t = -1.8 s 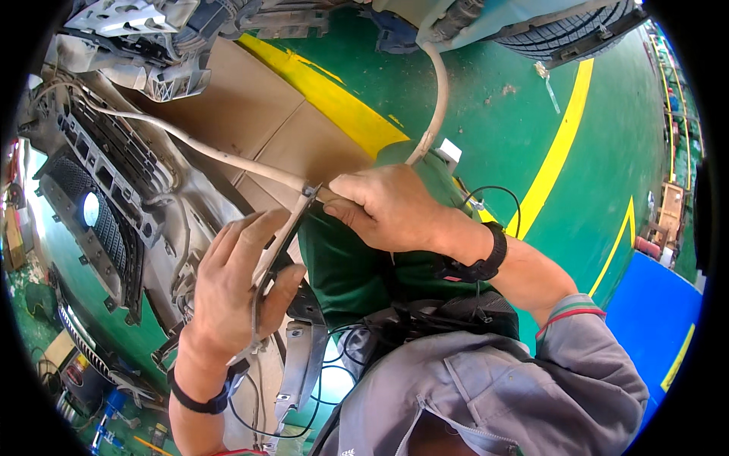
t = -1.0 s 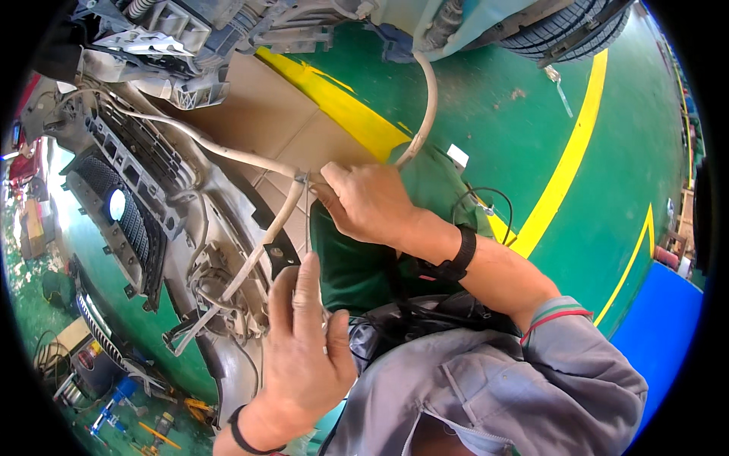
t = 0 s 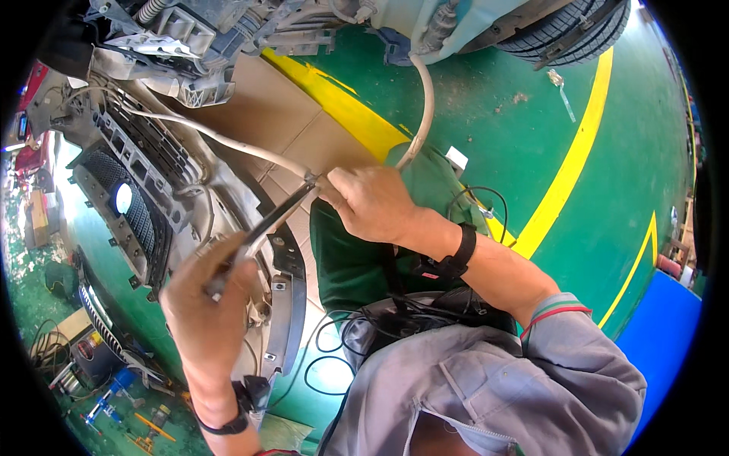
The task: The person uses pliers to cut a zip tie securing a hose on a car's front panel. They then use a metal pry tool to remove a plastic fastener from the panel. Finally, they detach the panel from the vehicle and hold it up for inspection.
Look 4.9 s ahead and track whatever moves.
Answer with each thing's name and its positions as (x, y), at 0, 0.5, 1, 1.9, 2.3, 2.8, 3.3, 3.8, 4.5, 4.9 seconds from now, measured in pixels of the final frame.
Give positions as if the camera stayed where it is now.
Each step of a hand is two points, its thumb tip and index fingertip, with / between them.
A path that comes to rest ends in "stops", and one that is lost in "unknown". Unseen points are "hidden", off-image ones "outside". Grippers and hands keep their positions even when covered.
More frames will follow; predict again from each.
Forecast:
metal pry tool: (253, 236) (267, 196) (272, 196) (292, 213) (276, 218) (283, 215) (284, 223) (282, 220) (290, 223) (289, 231)
beige branched hose: (312, 179) (321, 182) (327, 186) (307, 187) (280, 185) (285, 178) (289, 190) (287, 188) (296, 193) (290, 207)
left hand: (251, 271)/(237, 240) (277, 197)/(249, 205) (276, 196)/(252, 202) (300, 199)/(292, 187) (285, 197)/(262, 191) (287, 182)/(264, 177) (291, 199)/(269, 190) (283, 194)/(263, 185) (293, 209)/(273, 195) (286, 206)/(264, 200)
right hand: (323, 193)/(340, 189) (333, 200)/(344, 193) (337, 205)/(342, 196) (330, 205)/(336, 198) (296, 194)/(308, 183) (294, 181)/(330, 203) (318, 197)/(332, 189) (303, 209)/(335, 214) (341, 197)/(338, 187) (314, 218)/(331, 208)

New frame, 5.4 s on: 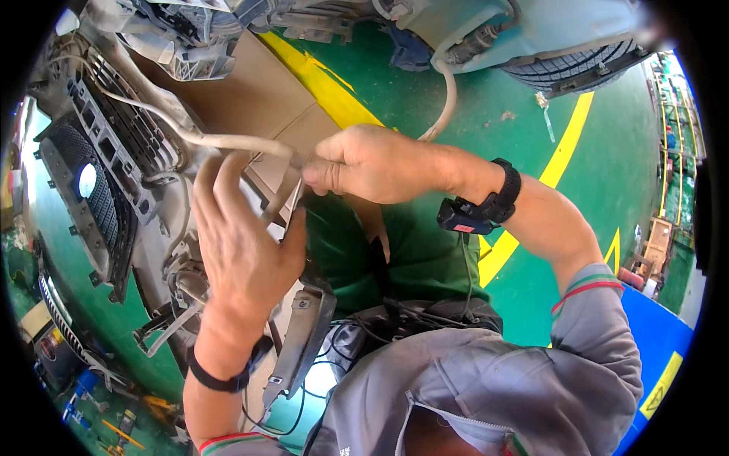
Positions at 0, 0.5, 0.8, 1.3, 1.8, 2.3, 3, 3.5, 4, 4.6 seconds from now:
metal pry tool: (289, 217) (279, 218) (284, 214) (290, 211) (291, 203) (252, 202) (205, 271) (330, 321) (401, 210) (392, 118)
beige branched hose: (297, 161) (298, 154) (301, 156) (302, 157) (306, 155) (273, 155) (314, 176) (321, 182) (320, 172) (332, 177)
left hand: (282, 208)/(250, 165) (292, 224)/(274, 223) (298, 222)/(276, 221) (290, 211)/(283, 215) (294, 208)/(281, 215) (254, 217)/(245, 218) (211, 290)/(217, 247) (328, 340)/(314, 308) (413, 228)/(410, 205) (360, 175)/(379, 185)
right hand: (304, 179)/(326, 190) (305, 173)/(325, 184) (308, 178)/(333, 180) (317, 186)/(343, 178) (315, 181)/(330, 180) (290, 178)/(302, 166) (328, 200)/(336, 195) (337, 206)/(339, 197) (410, 203)/(385, 191) (380, 143)/(382, 133)

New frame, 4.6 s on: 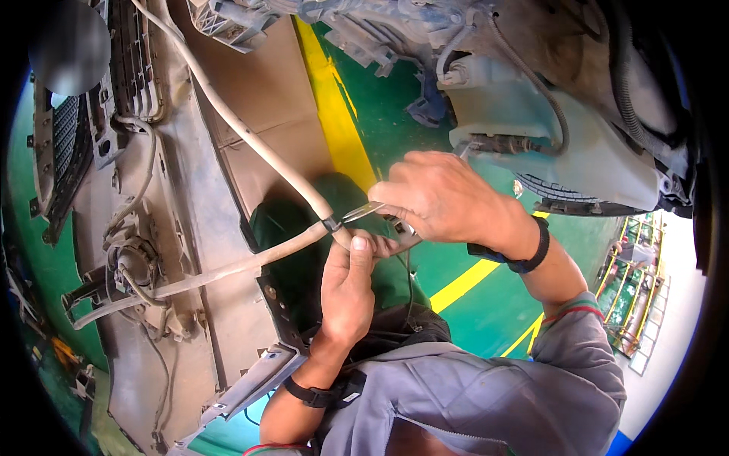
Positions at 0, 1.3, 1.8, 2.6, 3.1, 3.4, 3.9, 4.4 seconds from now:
metal pry tool: (412, 192) (390, 192) (382, 162) (329, 140) (388, 173) (404, 217) (396, 248) (413, 209)
beige branched hose: (331, 223) (333, 225) (328, 220) (331, 219) (332, 218) (334, 219) (356, 220) (347, 223)
left hand: (361, 235)/(374, 249) (365, 233)/(379, 250) (359, 224)/(374, 249) (370, 222)/(378, 245) (365, 225)/(382, 231) (366, 233)/(379, 227) (362, 248)/(372, 244) (370, 236)/(380, 241)
right hand: (391, 210)/(396, 201) (381, 220)/(382, 200) (360, 182)/(364, 171) (340, 174)/(347, 160) (367, 193)/(374, 179) (379, 229)/(392, 212) (377, 247)/(389, 240) (385, 225)/(397, 212)

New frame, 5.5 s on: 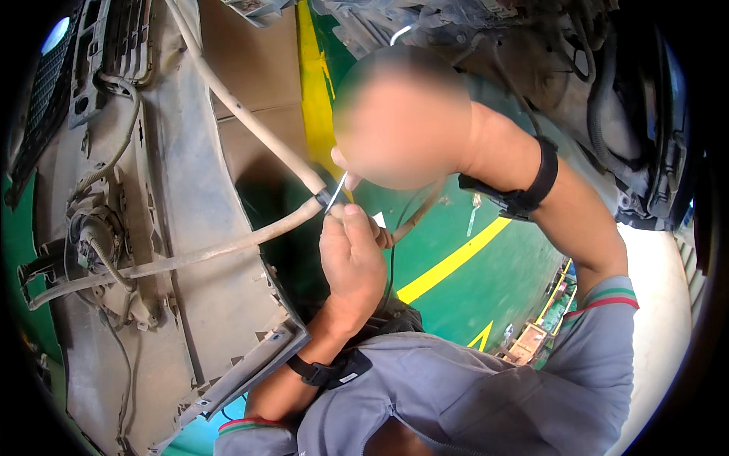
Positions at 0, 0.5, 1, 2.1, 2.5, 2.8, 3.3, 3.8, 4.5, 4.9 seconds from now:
metal pry tool: (364, 131) (321, 122) (405, 167) (406, 193) (388, 168) (392, 175) (401, 172) (366, 146) (391, 119) (329, 125)
left hand: (350, 200)/(364, 227) (352, 205)/(360, 236) (345, 209)/(371, 224) (341, 225)/(363, 242) (340, 215)/(360, 243) (351, 215)/(366, 243) (348, 224)/(362, 223) (370, 288)/(357, 252) (458, 158)/(421, 115) (352, 84)/(331, 102)
right hand: (352, 164)/(357, 148) (332, 159)/(340, 134) (380, 195)/(396, 184) (378, 211)/(401, 203) (364, 195)/(390, 179) (367, 199)/(394, 188) (370, 211)/(386, 197) (364, 205)/(366, 195) (346, 217)/(344, 197) (358, 227)/(358, 208)

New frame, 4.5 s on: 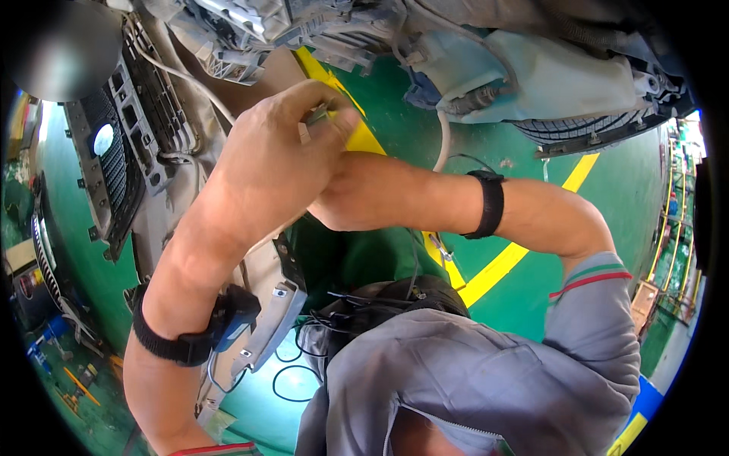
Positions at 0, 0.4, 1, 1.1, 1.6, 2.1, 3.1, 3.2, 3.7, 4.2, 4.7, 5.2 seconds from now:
metal pry tool: (317, 119) (288, 141) (273, 146) (274, 144) (272, 149) (279, 145) (276, 128) (267, 134) (259, 141) (251, 182) (194, 163) (303, 169)
beige branched hose: (308, 199) (322, 195) (319, 200) (319, 200) (319, 204) (318, 206) (312, 199) (311, 200) (307, 201) (307, 192) (307, 191) (307, 197)
left hand: (351, 124)/(329, 106) (283, 110)/(290, 124) (312, 190)/(312, 181) (308, 185)/(314, 179) (308, 179)/(304, 185) (306, 188)/(302, 189) (313, 161)/(308, 174) (304, 161)/(301, 174) (298, 173)/(293, 181) (302, 175)/(299, 177) (232, 172)/(237, 197) (305, 179)/(296, 185)
right hand: (330, 199)/(327, 185) (351, 205)/(351, 190) (331, 218)/(331, 214) (332, 219)/(333, 215) (331, 222)/(332, 217) (331, 224)/(335, 217) (322, 209)/(334, 213) (322, 209)/(331, 211) (321, 213)/(326, 211) (311, 211)/(324, 223) (321, 209)/(328, 216) (315, 205)/(317, 213)

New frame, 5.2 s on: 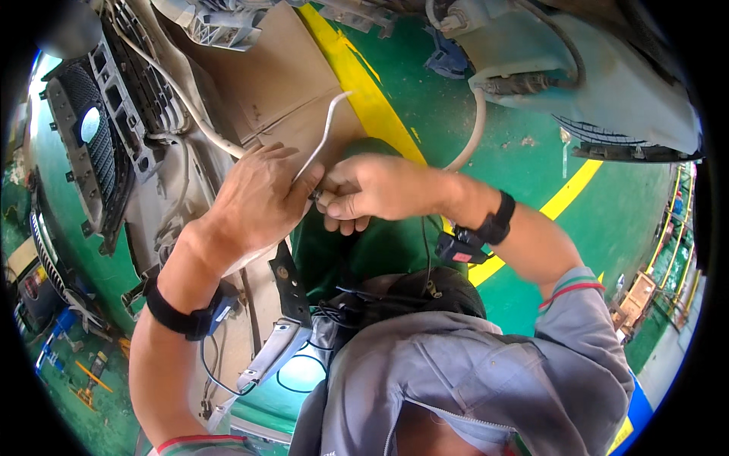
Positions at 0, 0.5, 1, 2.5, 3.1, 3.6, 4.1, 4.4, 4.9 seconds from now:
metal pry tool: (310, 160) (334, 170) (333, 185) (357, 130) (377, 74) (381, 98) (352, 111) (383, 106) (393, 63)
beige branched hose: (316, 195) (330, 200) (327, 213) (350, 176) (378, 151) (358, 167) (318, 178) (328, 153) (330, 147)
left hand: (313, 173)/(301, 179) (319, 184)/(310, 184) (317, 189)/(297, 201) (348, 149)/(333, 149) (369, 97)/(329, 120) (369, 127)/(330, 134) (351, 142)/(324, 152) (358, 150)/(332, 147) (360, 134)/(333, 129)
right hand: (326, 207)/(328, 211) (331, 216)/(343, 217) (335, 221)/(347, 210) (359, 185)/(382, 182) (397, 128)/(410, 187) (367, 198)/(367, 213) (362, 219)/(345, 200) (376, 196)/(352, 190) (382, 175)/(338, 168)

